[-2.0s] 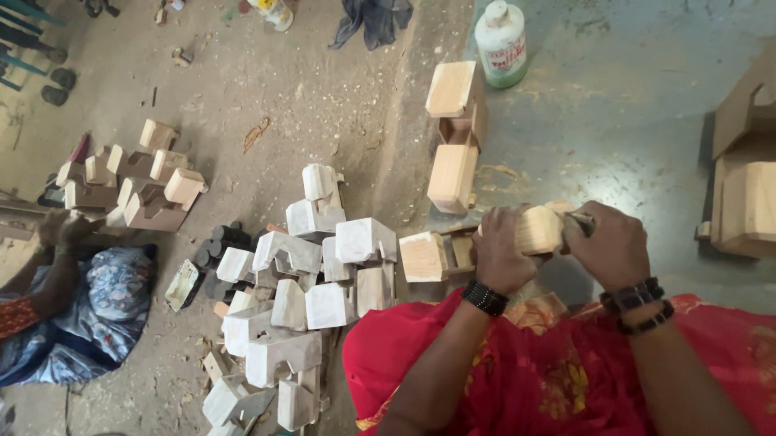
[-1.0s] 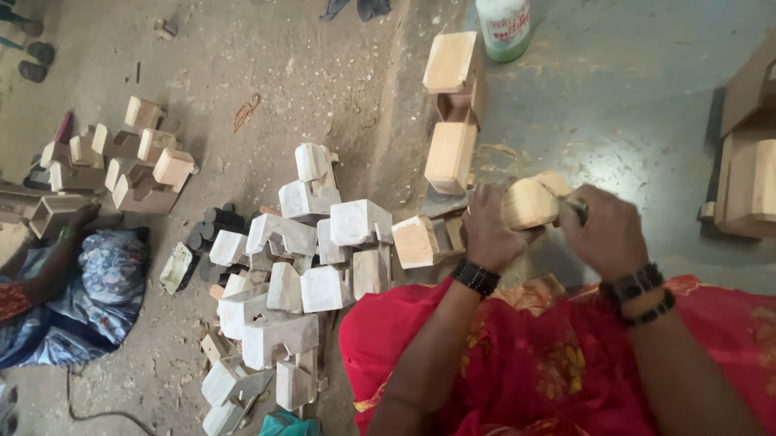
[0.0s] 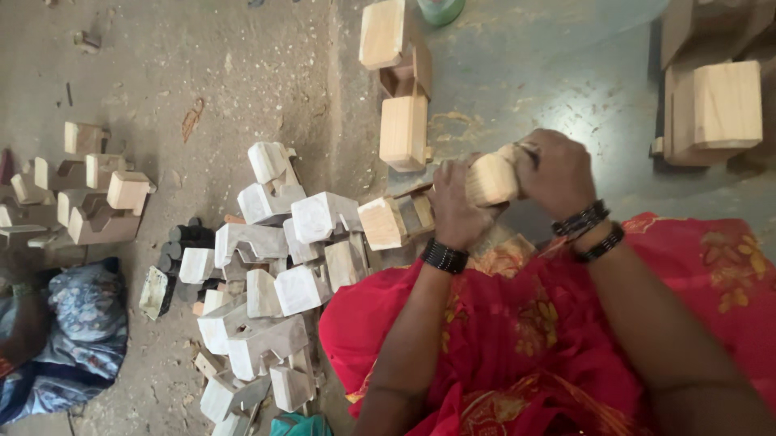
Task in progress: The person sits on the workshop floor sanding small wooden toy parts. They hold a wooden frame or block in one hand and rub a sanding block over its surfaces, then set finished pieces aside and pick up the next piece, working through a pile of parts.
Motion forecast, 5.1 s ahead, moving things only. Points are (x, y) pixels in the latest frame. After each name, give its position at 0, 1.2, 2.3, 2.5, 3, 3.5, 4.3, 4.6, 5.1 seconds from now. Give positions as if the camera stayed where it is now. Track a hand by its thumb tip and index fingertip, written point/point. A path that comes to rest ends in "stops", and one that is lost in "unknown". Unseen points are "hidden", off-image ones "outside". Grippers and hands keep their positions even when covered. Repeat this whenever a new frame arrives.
wooden toy truck body: (444, 203) (441, 204) (434, 201) (434, 200) (434, 198) (428, 199) stops
folded sandpaper piece: (524, 155) (515, 170) (510, 178) (518, 167) (521, 161) (516, 162) (500, 171) (505, 170) (491, 182)
left hand: (508, 205)/(480, 157) (504, 205)/(481, 158) (497, 192)/(457, 152) (500, 195)/(461, 150) (502, 195)/(455, 150) (483, 187)/(445, 147) (476, 181)/(432, 146) stops
right hand: (516, 158)/(520, 157) (517, 163)/(520, 158) (513, 169)/(515, 167) (511, 167)/(513, 165) (512, 166)/(518, 168) (505, 166)/(511, 168) (500, 164)/(503, 165) (496, 164)/(501, 166) (495, 170)/(495, 165)

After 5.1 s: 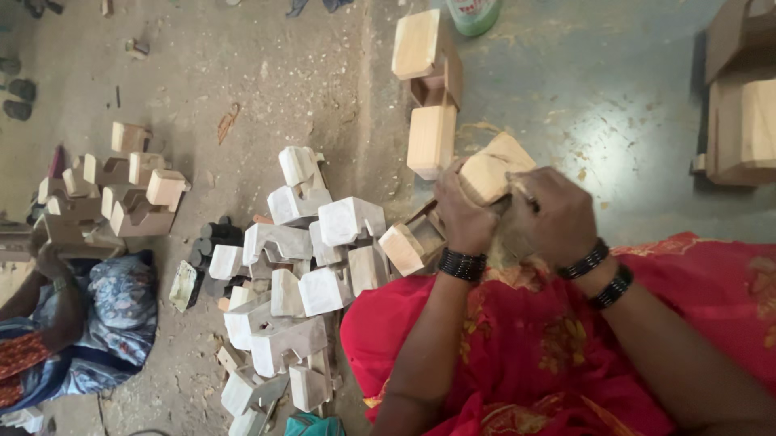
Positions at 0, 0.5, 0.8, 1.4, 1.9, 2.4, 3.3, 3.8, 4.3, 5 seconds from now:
wooden toy truck body: (453, 208) (468, 214) (470, 214) (469, 210) (466, 210) (463, 202) (450, 201) (566, 196) (675, 59) (682, 70)
wooden toy truck body: (429, 93) (429, 93) (429, 93) (429, 93) (429, 93) (429, 93) (429, 93) (429, 93) (429, 93) (460, 107)
folded sandpaper piece: (523, 194) (538, 184) (541, 184) (543, 185) (546, 180) (582, 153) (532, 190) outside outside outside
left hand: (510, 196)/(464, 159) (528, 210)/(500, 169) (532, 212)/(510, 169) (533, 215)/(501, 168) (535, 212)/(504, 166) (520, 216)/(488, 162) (498, 217)/(465, 159) (659, 247)/(703, 202) (752, 181)/(754, 109) (496, 168)/(446, 142)
right hand: (527, 181)/(527, 177) (542, 175)/(544, 169) (547, 171)/(550, 166) (547, 169)/(547, 165) (545, 169)/(547, 161) (566, 153)/(568, 151) (533, 184)/(523, 175) outside outside outside

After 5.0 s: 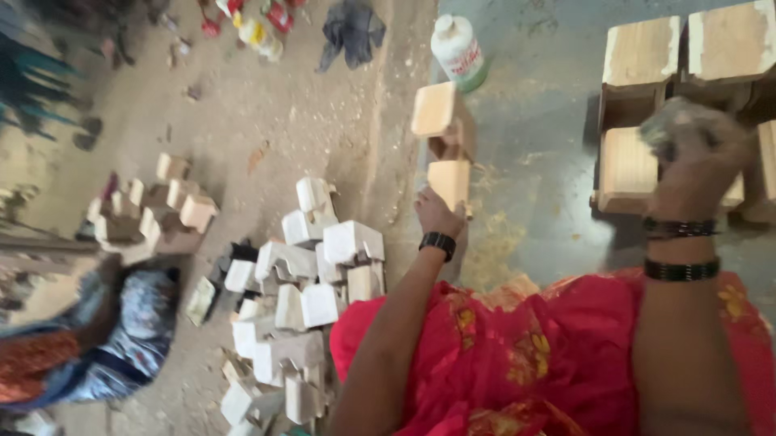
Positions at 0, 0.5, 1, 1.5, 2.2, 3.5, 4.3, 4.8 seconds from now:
wooden toy truck body: (445, 148) (491, 176) (482, 172) (472, 171) (461, 180) (458, 176) (465, 177) (466, 176)
folded sandpaper piece: (679, 127) (470, 239) (453, 202) (464, 208) (453, 236) hidden hidden hidden
left hand: (465, 196)/(423, 173) (482, 243)/(454, 205) (450, 221)/(448, 204) (450, 217)/(448, 202) (399, 242)/(404, 218) (429, 234)/(430, 227) (439, 226)/(443, 230) (438, 227)/(443, 224)
right hand: (674, 124)/(680, 119) (474, 231)/(475, 227) (452, 206)/(449, 200) (465, 208)/(467, 206) (458, 227)/(459, 227) (445, 231)/(441, 230) (462, 214)/(467, 214) (455, 230)/(455, 228)

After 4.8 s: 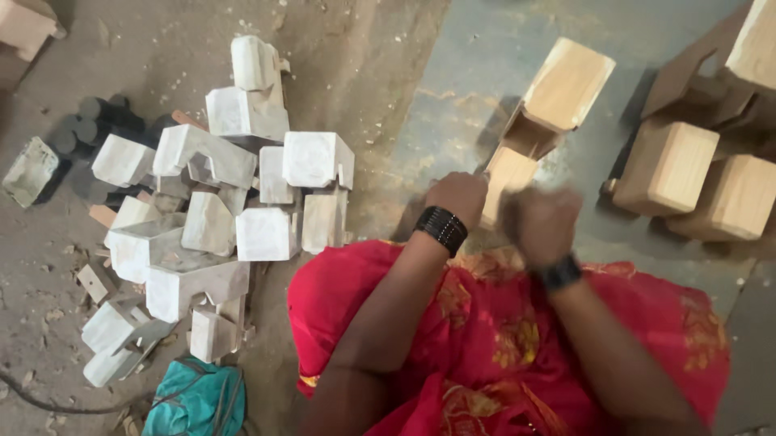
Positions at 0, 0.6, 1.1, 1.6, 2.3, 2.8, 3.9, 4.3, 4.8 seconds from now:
folded sandpaper piece: hidden (532, 194) (548, 176) (538, 201) (538, 207) (556, 175) hidden hidden hidden
left hand: (479, 188)/(482, 184) (483, 184)/(476, 188) (479, 193)/(485, 187) (478, 196)/(483, 188) (480, 200)/(482, 191) (479, 195)/(480, 192) (482, 212)/(490, 186) (481, 219)/(480, 195) (479, 212)/(483, 193)
right hand: (511, 202)/(511, 199) (524, 190)/(537, 196) (538, 179)/(544, 184) (535, 189)/(539, 186) (537, 192)/(538, 186) (545, 184)/(547, 190) (524, 192)/(531, 201) (512, 194)/(515, 202) (502, 200)/(509, 203)

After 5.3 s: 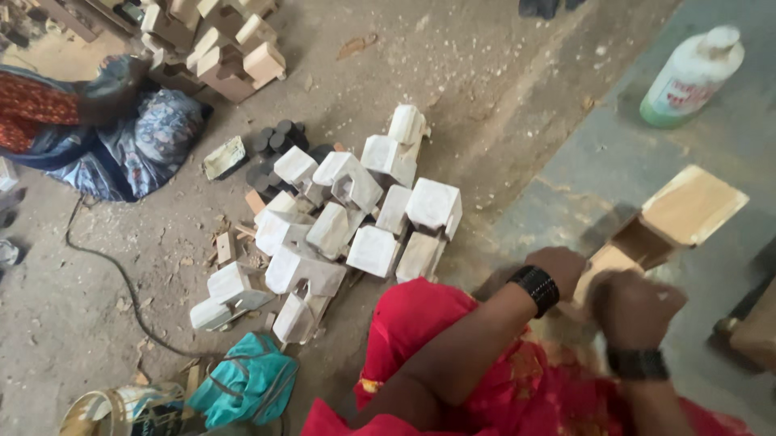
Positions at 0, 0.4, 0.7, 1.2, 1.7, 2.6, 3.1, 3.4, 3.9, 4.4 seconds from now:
left hand: (572, 287)/(582, 273) (571, 286)/(583, 272) (576, 268)/(590, 266) (574, 271)/(578, 272) (572, 276)/(586, 270) (572, 274)/(580, 271) (574, 274)/(575, 271) (571, 273)/(578, 267) (575, 263)/(574, 266) (569, 256)/(573, 258)
right hand: (597, 291)/(599, 293) (594, 290)/(595, 292) (602, 282)/(605, 288) (603, 291)/(600, 289) (621, 286)/(622, 288) (605, 289)/(598, 290) (611, 288)/(610, 287) (593, 298)/(588, 292) (619, 280)/(621, 283) (621, 273)/(619, 271)

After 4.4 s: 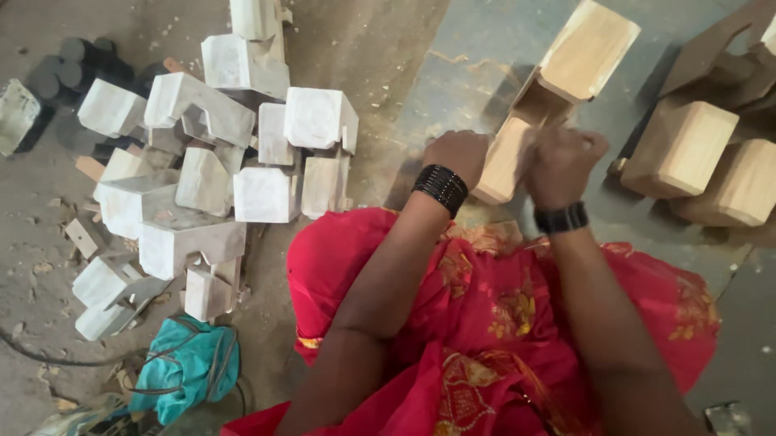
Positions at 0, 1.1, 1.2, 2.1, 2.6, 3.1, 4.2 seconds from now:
wooden toy truck body: (549, 103) (544, 102) (537, 127) (534, 145) (533, 152) (530, 153) (562, 153)
left hand: (479, 147)/(483, 147) (496, 186)/(483, 168) (491, 186)/(482, 165) (501, 162)/(501, 157) (501, 170)/(504, 161) (500, 182)/(504, 164) (507, 205)/(527, 153)
right hand: (533, 153)/(530, 152) (540, 148)/(545, 150) (536, 166)/(531, 162) (599, 126)/(605, 135) (593, 113)/(596, 109) (585, 108)/(585, 110) (625, 139)/(626, 135)

